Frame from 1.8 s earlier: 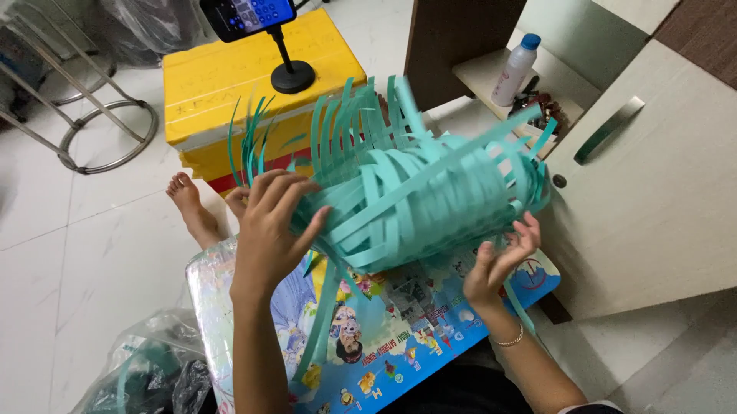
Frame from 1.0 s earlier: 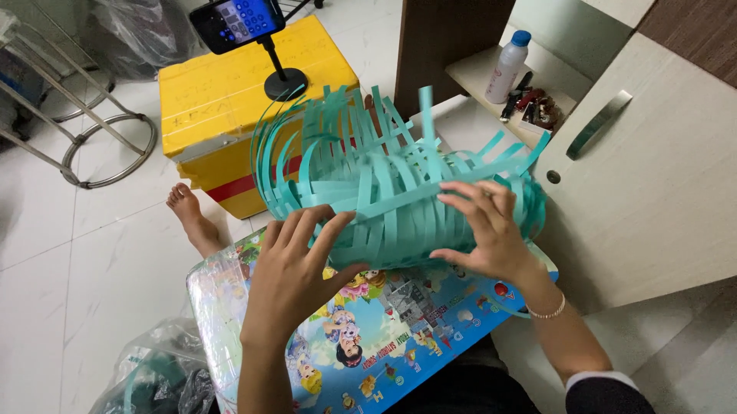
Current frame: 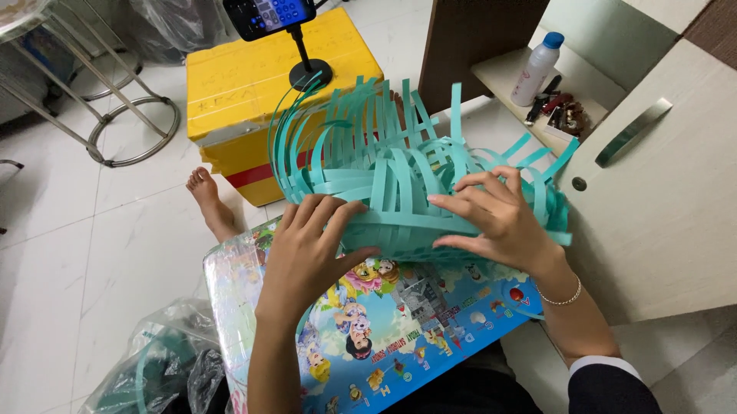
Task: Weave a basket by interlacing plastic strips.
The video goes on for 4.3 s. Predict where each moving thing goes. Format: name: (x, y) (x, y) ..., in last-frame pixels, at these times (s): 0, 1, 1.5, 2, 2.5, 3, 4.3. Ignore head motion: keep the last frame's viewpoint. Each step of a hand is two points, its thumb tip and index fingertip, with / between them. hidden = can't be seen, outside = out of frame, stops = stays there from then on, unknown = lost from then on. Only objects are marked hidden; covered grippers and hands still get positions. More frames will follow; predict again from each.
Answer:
teal woven plastic-strip basket: (417, 200) (420, 200) (402, 198) (396, 198) (392, 198) (389, 200) (435, 208)
left hand: (380, 249)/(360, 208) (377, 258)/(360, 217) (378, 268)/(359, 228) (387, 268)/(368, 230) (387, 269)/(366, 232) (389, 269)/(366, 233) (387, 258)/(362, 226)
right hand: (434, 246)/(435, 198) (377, 61)/(364, 30) (313, 35)/outside (309, 25)/outside (298, 32)/(277, 8) (281, 35)/(259, 12) (561, 354)/(549, 349)

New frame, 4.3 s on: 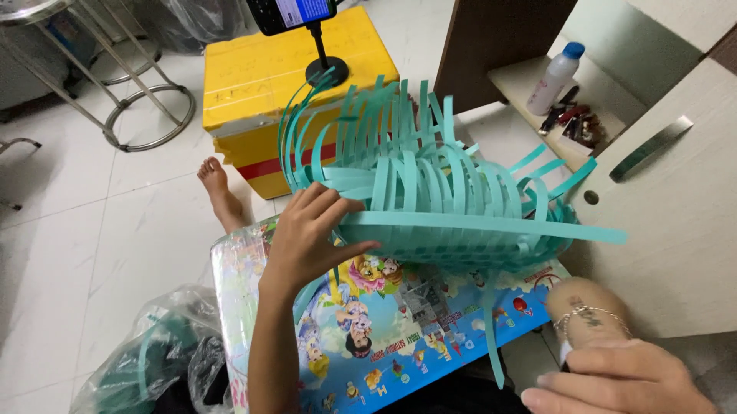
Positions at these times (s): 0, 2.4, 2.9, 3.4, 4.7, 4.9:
teal woven plastic-strip basket: (432, 201) (444, 228) (432, 211) (436, 210) (445, 218) (440, 214)
left hand: (382, 245)/(361, 212) (385, 273)/(371, 240) (376, 240)/(350, 211) (387, 253)/(374, 204) (377, 238)/(396, 227) (376, 236)/(394, 224)
right hand: (559, 373)/(547, 367) outside (596, 388)/(565, 358) (470, 256)/(485, 233) (441, 276)/(447, 218) (441, 269)/(450, 225)

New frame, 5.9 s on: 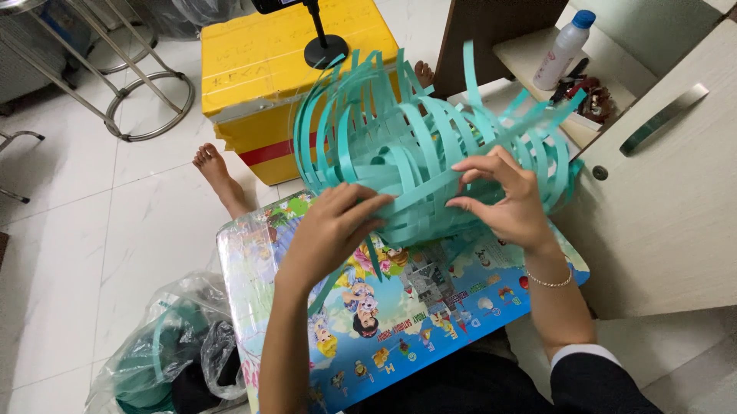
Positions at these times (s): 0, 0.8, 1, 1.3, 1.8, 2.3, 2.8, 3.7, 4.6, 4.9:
teal woven plastic-strip basket: (435, 170) (399, 190) (407, 191) (416, 189) (415, 185) (422, 183) (410, 180) (391, 178) (408, 182) (411, 178)
left hand: (381, 220)/(393, 203) (387, 236)/(378, 214) (387, 238)/(387, 220) (384, 228)/(386, 208) (371, 207)/(369, 187) (356, 186)/(360, 183) (329, 168)/(333, 166) (201, 167)/(193, 163) (418, 270)/(392, 201) (424, 254)/(405, 197)
right hand: (449, 203)/(454, 164) (448, 216)/(422, 183) (453, 220)/(423, 185) (453, 230)/(432, 180) (495, 181)/(473, 138) (511, 175)/(507, 122) (497, 175)/(488, 116) (492, 174)/(475, 113) (495, 177)/(471, 117) (492, 178)/(465, 122)

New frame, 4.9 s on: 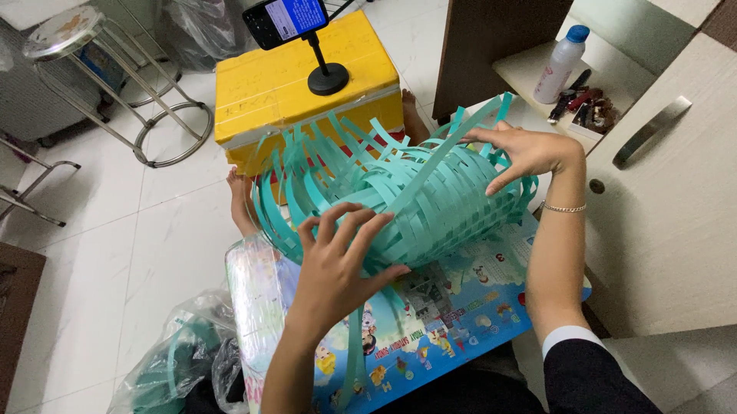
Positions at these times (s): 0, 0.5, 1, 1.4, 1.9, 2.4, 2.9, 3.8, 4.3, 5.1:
teal woven plastic-strip basket: (403, 198) (404, 199) (408, 195) (400, 197) (399, 196) (389, 199) (400, 200) (398, 201) (399, 204) (393, 210)
left hand: (412, 270)/(390, 217) (396, 266)/(387, 222) (383, 256)/(381, 216) (369, 232)/(355, 195) (355, 228)/(320, 183) (361, 240)/(333, 206) (368, 240)/(346, 202) (360, 228)/(338, 191) (357, 223)/(352, 209) (346, 231)/(354, 222)
right hand: (484, 196)/(458, 143) (480, 197)/(439, 137) (473, 198)/(442, 137) (470, 186)/(458, 131) (479, 212)/(455, 152) (465, 208)/(461, 160) (472, 218)/(463, 171) (438, 231)/(435, 188) (434, 237)/(435, 202) (431, 243)/(430, 207)

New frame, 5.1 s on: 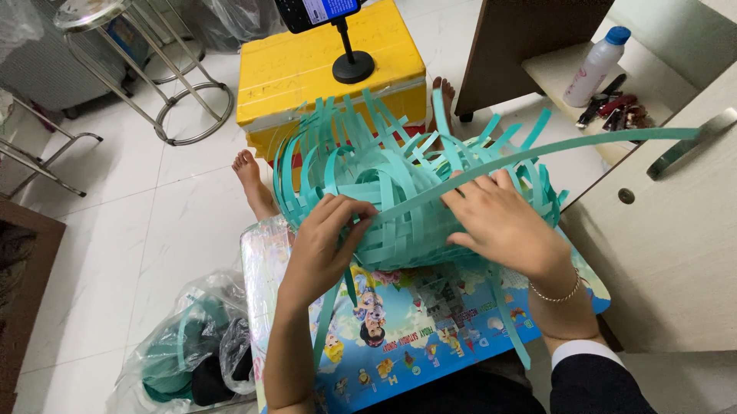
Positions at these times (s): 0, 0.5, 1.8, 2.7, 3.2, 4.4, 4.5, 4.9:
left hand: (367, 222)/(377, 213) (364, 219)/(373, 213) (371, 223)/(369, 179) (385, 217)/(386, 186) (382, 210)/(393, 191) (373, 208)/(374, 192) (372, 206)/(371, 191) (373, 199)/(366, 197)
right hand: (450, 240)/(451, 204) (403, 228)/(409, 204) (410, 218)/(392, 200) (423, 191)/(414, 174) (415, 195)/(407, 187) (399, 207)/(408, 138) (402, 210)/(420, 129) (433, 208)/(435, 198)

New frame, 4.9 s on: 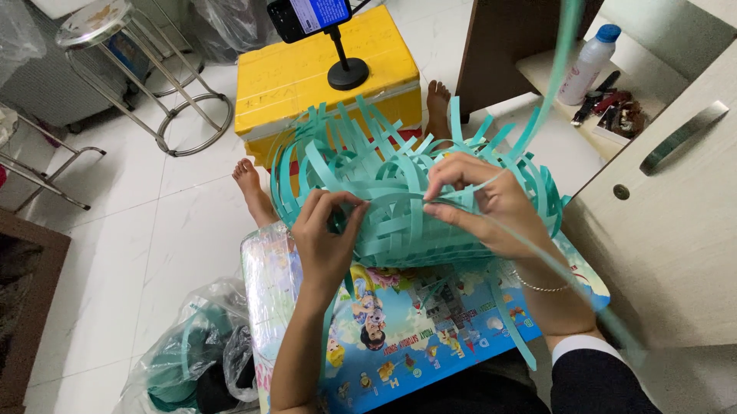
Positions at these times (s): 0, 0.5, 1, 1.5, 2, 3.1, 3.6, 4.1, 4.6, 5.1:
left hand: (365, 201)/(358, 200) (343, 198)/(339, 208) (372, 215)/(375, 207) (379, 257)/(399, 216) (377, 240)/(393, 215) (354, 220)/(356, 180) (355, 207)/(351, 185) (346, 214)/(359, 190) (375, 226)/(384, 203) (373, 226)/(374, 197)
right hand: (422, 209)/(423, 198) (471, 221)/(470, 204) (458, 157)/(462, 147) (439, 144)/(439, 131) (429, 150)/(440, 121) (389, 227)/(371, 182) (377, 225)/(395, 148) (379, 212)/(380, 160) (385, 207)/(369, 181) (395, 205)/(376, 179)

